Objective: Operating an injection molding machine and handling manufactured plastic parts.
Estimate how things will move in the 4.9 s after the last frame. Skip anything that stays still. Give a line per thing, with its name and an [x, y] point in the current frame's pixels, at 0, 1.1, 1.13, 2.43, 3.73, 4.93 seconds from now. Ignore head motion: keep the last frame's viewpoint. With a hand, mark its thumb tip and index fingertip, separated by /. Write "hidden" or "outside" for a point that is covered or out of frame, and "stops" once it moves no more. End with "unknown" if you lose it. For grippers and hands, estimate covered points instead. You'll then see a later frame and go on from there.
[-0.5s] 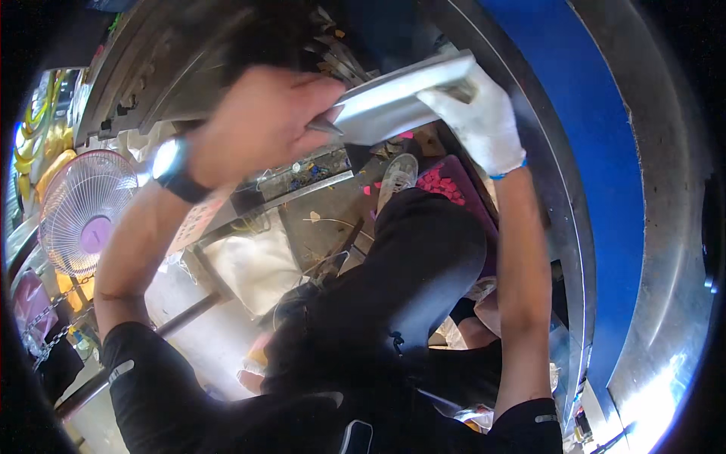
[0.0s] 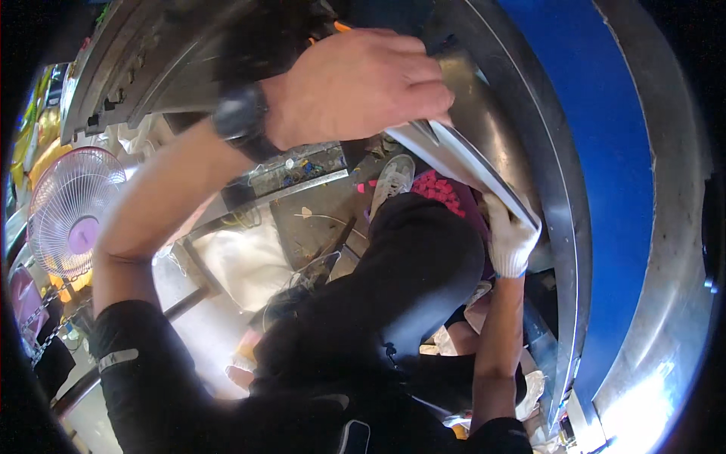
flat silver-white panel: [465, 168] [469, 148] [468, 146] [425, 84] [433, 100] [433, 131]
orange-handled pliers: [391, 91] [393, 137] [393, 137] [380, 141] [371, 138] [413, 164]
left hand: [415, 118]/[426, 96] [423, 142]/[428, 134] [424, 143]/[430, 134] [409, 142]/[411, 137] [383, 132]/[374, 119] [423, 141]/[426, 150]
right hand: [489, 195]/[495, 185] [507, 248]/[509, 244] [507, 248]/[509, 243] [458, 148]/[459, 146] [460, 174]/[476, 168] [438, 210]/[448, 200]

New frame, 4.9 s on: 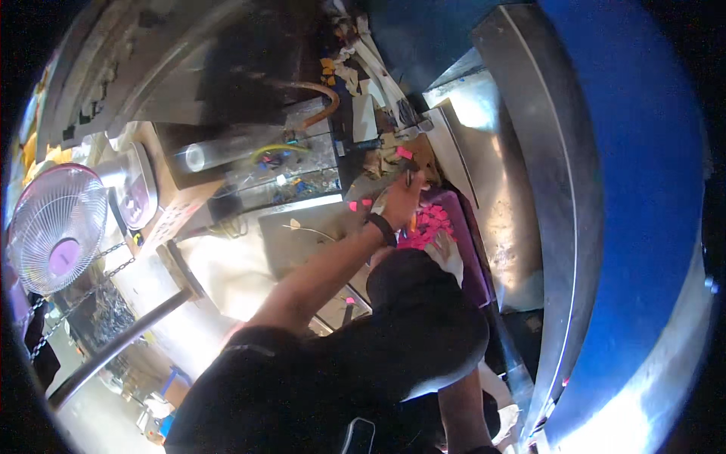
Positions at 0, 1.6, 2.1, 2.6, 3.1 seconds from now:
orange-handled pliers: [411, 199] hidden hidden hidden [491, 345]
left hand: [425, 176]/[426, 184] [386, 237]/[389, 237] [318, 239]/[320, 239] [337, 249]/[341, 249] [335, 253]/[340, 252]
right hand: [430, 245]/[441, 233] [471, 300]/[466, 289] [451, 289]/[440, 280] [463, 303]/[463, 292] [472, 350]/[475, 342]

